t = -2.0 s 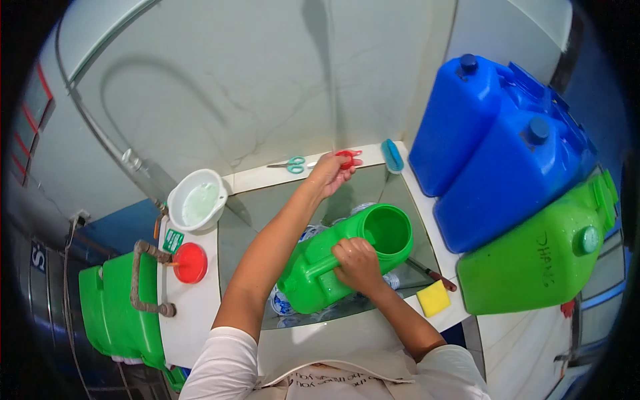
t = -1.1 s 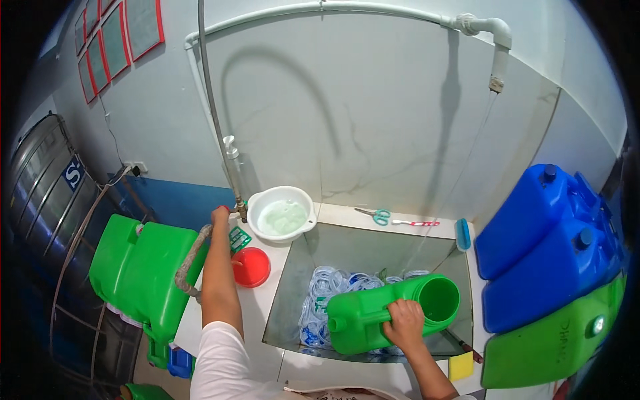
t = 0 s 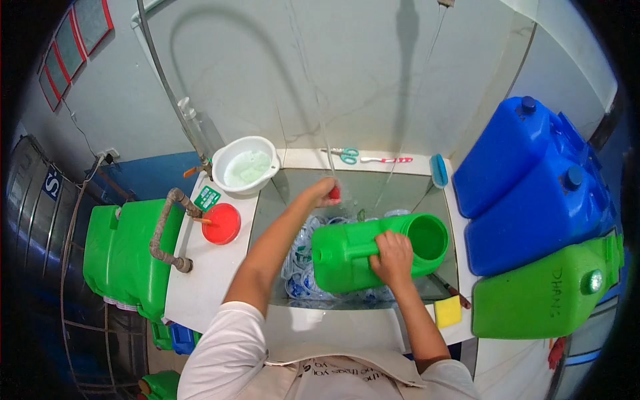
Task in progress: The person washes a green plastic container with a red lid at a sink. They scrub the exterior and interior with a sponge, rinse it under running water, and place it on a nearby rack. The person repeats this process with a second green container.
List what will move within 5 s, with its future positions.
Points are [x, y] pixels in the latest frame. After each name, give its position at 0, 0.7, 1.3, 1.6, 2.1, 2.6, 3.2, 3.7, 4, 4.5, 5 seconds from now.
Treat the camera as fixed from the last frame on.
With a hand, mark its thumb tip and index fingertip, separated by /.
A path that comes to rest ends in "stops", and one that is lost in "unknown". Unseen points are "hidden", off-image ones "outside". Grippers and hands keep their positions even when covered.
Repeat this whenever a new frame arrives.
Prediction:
green plastic jerrycan: [372, 254] [373, 241] [375, 242] [370, 241] [370, 241] [339, 261] [320, 275] stops
small red cap: [334, 192] [319, 237] [316, 232] [316, 239] [296, 255] [274, 271] [264, 273] [256, 275] [256, 275] [256, 275] [244, 261]
large round red lid: [221, 223] [221, 223] [221, 223] [221, 223] [221, 223] [221, 223] [313, 194] [320, 186] [324, 162] [323, 171] [326, 164]
left hand: [341, 185]/[340, 188] [328, 241]/[319, 229] [322, 223]/[311, 226] [320, 228]/[306, 233] [322, 246]/[321, 240] [256, 231]/[252, 223] [306, 179]/[312, 183] [321, 162]/[326, 167] [319, 177]/[320, 172] [304, 243]/[303, 225] [293, 275]/[288, 267]
right hand: [379, 251]/[382, 244] [375, 230]/[377, 222] [381, 229]/[384, 221] [373, 231]/[375, 222] [370, 231]/[372, 222] [331, 268]/[329, 261] [316, 152]/[314, 159] [317, 142]/[315, 149] [314, 139]/[311, 143] [336, 194]/[329, 189] [336, 189]/[329, 183]

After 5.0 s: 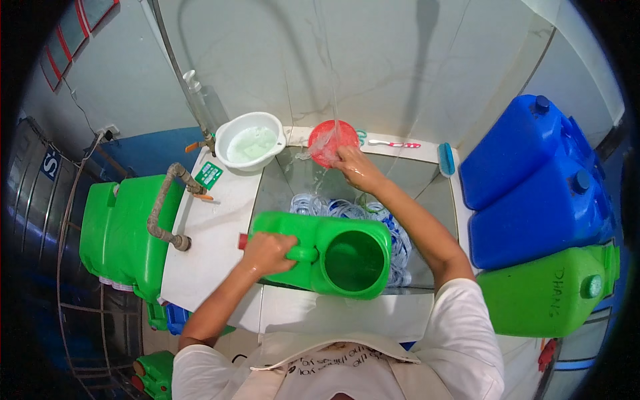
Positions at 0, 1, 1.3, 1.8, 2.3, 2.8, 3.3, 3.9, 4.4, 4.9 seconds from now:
green plastic jerrycan: [318, 254] [137, 310] outside outside outside outside [131, 382] [130, 377] stops
small red cap: [243, 241] hidden hidden outside outside outside [166, 394] [153, 388] hidden hidden
large round red lid: [333, 143] [328, 160] [257, 221] outside outside outside outside outside hidden hidden
green plastic jerrycan: hidden hidden hidden hidden [208, 317] [208, 317] [208, 317] [210, 335] [187, 394] [196, 307]
large round red lid: hidden hidden hidden hidden [189, 299] [189, 299] [189, 299] [204, 315] [190, 369] [93, 140]
small red cap: hidden hidden hidden hidden hidden hidden [206, 336] [217, 361] hidden hidden
yellow and green sponge: [449, 300] [449, 300] [449, 300] [449, 300] [449, 300] [449, 300] [449, 300] [449, 300] [449, 300] [450, 285]
left hand: [294, 256]/[289, 247] [118, 399]/[113, 396] unknown
right hand: [341, 170]/[334, 164] [330, 130]/[327, 129] [265, 172]/[262, 164] outside/[163, 399] outside/[151, 392] [153, 368]/[162, 366] [203, 325]/[210, 322] [208, 345]/[218, 342] [246, 383]/[244, 370] [435, 292]/[455, 280]

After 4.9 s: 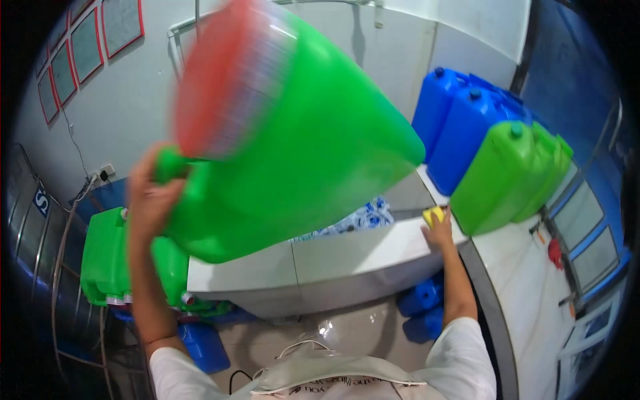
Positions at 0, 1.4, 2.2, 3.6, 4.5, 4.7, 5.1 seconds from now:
green plastic jerrycan: [290, 150] [310, 214] [339, 196] [315, 217] [335, 199] [349, 187] [359, 176]
large round red lid: [215, 80] [311, 174] [366, 174] [275, 189] [362, 191] [386, 195] [349, 203]
small red cap: hidden hidden [296, 213] [283, 260] [286, 208] [306, 171] [365, 139]
yellow and green sponge: [433, 215] [248, 159] [344, 163] [324, 233] [355, 186] [358, 176] [384, 158]
blue plastic cap seal: hidden hidden [299, 212] [286, 259] [288, 207] [309, 172] [366, 140]
left hand: [184, 180]/[181, 157] [309, 205]/[298, 206] [348, 193]/[332, 194] [277, 210]/[275, 226] [330, 201]/[320, 207] [355, 188]/[347, 185] [363, 172]/[351, 159]
right hand: [425, 225]/[434, 210] [255, 162]/[254, 157] [345, 168]/[348, 169] [325, 232]/[322, 226] [351, 182]/[345, 190] [363, 178]/[354, 187] [376, 162]/[376, 161]

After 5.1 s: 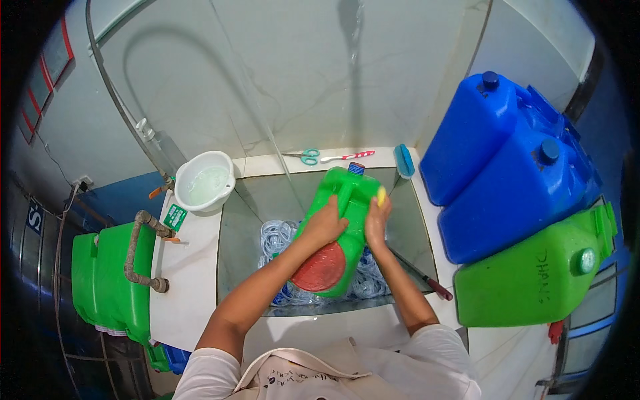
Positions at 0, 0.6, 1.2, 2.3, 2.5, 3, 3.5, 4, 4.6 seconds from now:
green plastic jerrycan: [338, 228] [322, 243] [300, 261] [286, 257] [287, 255] [292, 259] [306, 241] [304, 238] [298, 242]
large round red lid: [319, 266] [277, 270] [236, 258] [233, 278] [232, 278] [232, 283] [249, 267] [300, 201] [247, 199]
small red cap: [356, 168] [350, 185] [325, 238] [241, 209] [248, 202] hidden hidden hidden [262, 289]
yellow and green sponge: [381, 196] [357, 193] [294, 217] [253, 241] [238, 227] [198, 187] stops
blue plastic cap seal: [356, 171] [347, 188] [320, 243] [242, 210] [249, 203] hidden hidden hidden [265, 284]
left hand: [345, 222]/[332, 197] [324, 231]/[316, 211] [287, 269]/[285, 250] [242, 237]/[245, 241] [248, 232]/[248, 235] [256, 231]/[255, 229] [285, 202]/[276, 189] [292, 210]/[281, 206] [276, 225]/[274, 230]
right hand: [369, 201]/[370, 195] [350, 199]/[351, 195] [299, 212]/[295, 220] [269, 256]/[264, 243] [262, 251]/[262, 249] [222, 193]/[217, 182] [285, 164]/[284, 168] [279, 155]/[275, 159] [288, 157]/[284, 162]

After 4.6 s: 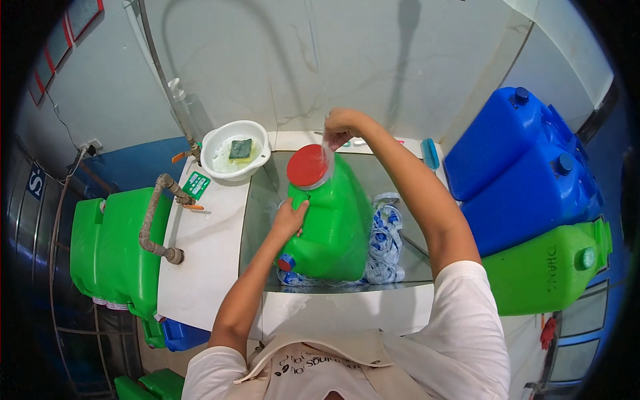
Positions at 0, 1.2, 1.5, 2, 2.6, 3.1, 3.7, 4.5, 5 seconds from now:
green plastic jerrycan: [328, 220] [361, 234] [366, 255] stops
large round red lid: [308, 166] [423, 229] [424, 258] [434, 259] stops
small red cap: [286, 264] hidden hidden [313, 265] [316, 260] [330, 177] [336, 180] [328, 175] [324, 176]
teal-handled scissors: [338, 136] [338, 136] [338, 136] [341, 135] [331, 175] [365, 179] [362, 208] [354, 209] [357, 209]
blue plastic cap seal: [289, 260] hidden hidden [318, 265] [325, 216] [331, 178] [332, 178] [323, 174] [320, 175]
left hand: [308, 201]/[303, 206] [320, 235]/[321, 221] [321, 254]/[312, 250] [318, 273]/[311, 259] [321, 281]/[319, 261] [336, 173]/[327, 177] [338, 189]/[335, 180] [328, 185]/[323, 173] [325, 187]/[321, 180]
right hand: [331, 134]/[325, 139] [345, 226]/[358, 231] [349, 262]/[364, 261] [349, 145]/[348, 144] [332, 179]/[336, 181] [360, 187]/[363, 193] [368, 199]/[357, 225] [358, 200]/[348, 228] [363, 199]/[349, 230]

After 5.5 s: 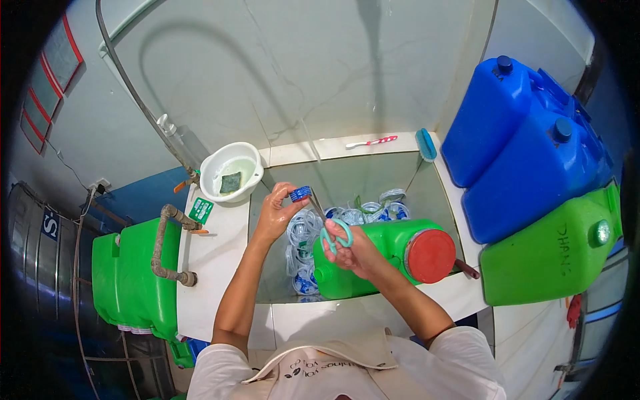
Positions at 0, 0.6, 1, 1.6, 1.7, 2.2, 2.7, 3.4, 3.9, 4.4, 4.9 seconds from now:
green plastic jerrycan: [372, 260] [372, 260] [372, 260] [372, 260] [372, 260] [372, 260] [372, 260] [312, 268] [318, 269] [313, 274] [313, 274]
large round red lid: [431, 256] [431, 256] [431, 256] [431, 256] [431, 256] [431, 256] [423, 259] [337, 270] [336, 272] [330, 271] [282, 216]
small red cap: [301, 195] [306, 210] [304, 213] [310, 210] [311, 213] [299, 217] [263, 239] [222, 264] stops
teal-handled scissors: [327, 224] [323, 198] [319, 207] [333, 180] [326, 192] [346, 161] [458, 228] [287, 213] [386, 217] [312, 234] [301, 276]
blue plastic cap seal: [301, 193] [307, 206] [305, 211] [313, 204] [319, 203] [346, 189] hidden hidden hidden hidden hidden
left hand: [306, 205]/[302, 196] [314, 218]/[308, 206] [313, 220]/[308, 209] [315, 218]/[308, 211] [314, 221]/[307, 213] [295, 201]/[292, 203] [241, 243]/[230, 238] [325, 287]/[316, 267] [319, 271]/[306, 261] [320, 263]/[314, 267] [286, 227]/[273, 217]
right hand: [333, 217]/[330, 244] [317, 208]/[326, 201] [325, 212]/[328, 201] [327, 192]/[332, 184] [324, 194]/[329, 186] [351, 170]/[360, 163] [456, 223]/[442, 222] [286, 208]/[287, 211] [384, 212]/[372, 200] [311, 228]/[312, 231] [322, 245]/[320, 273]

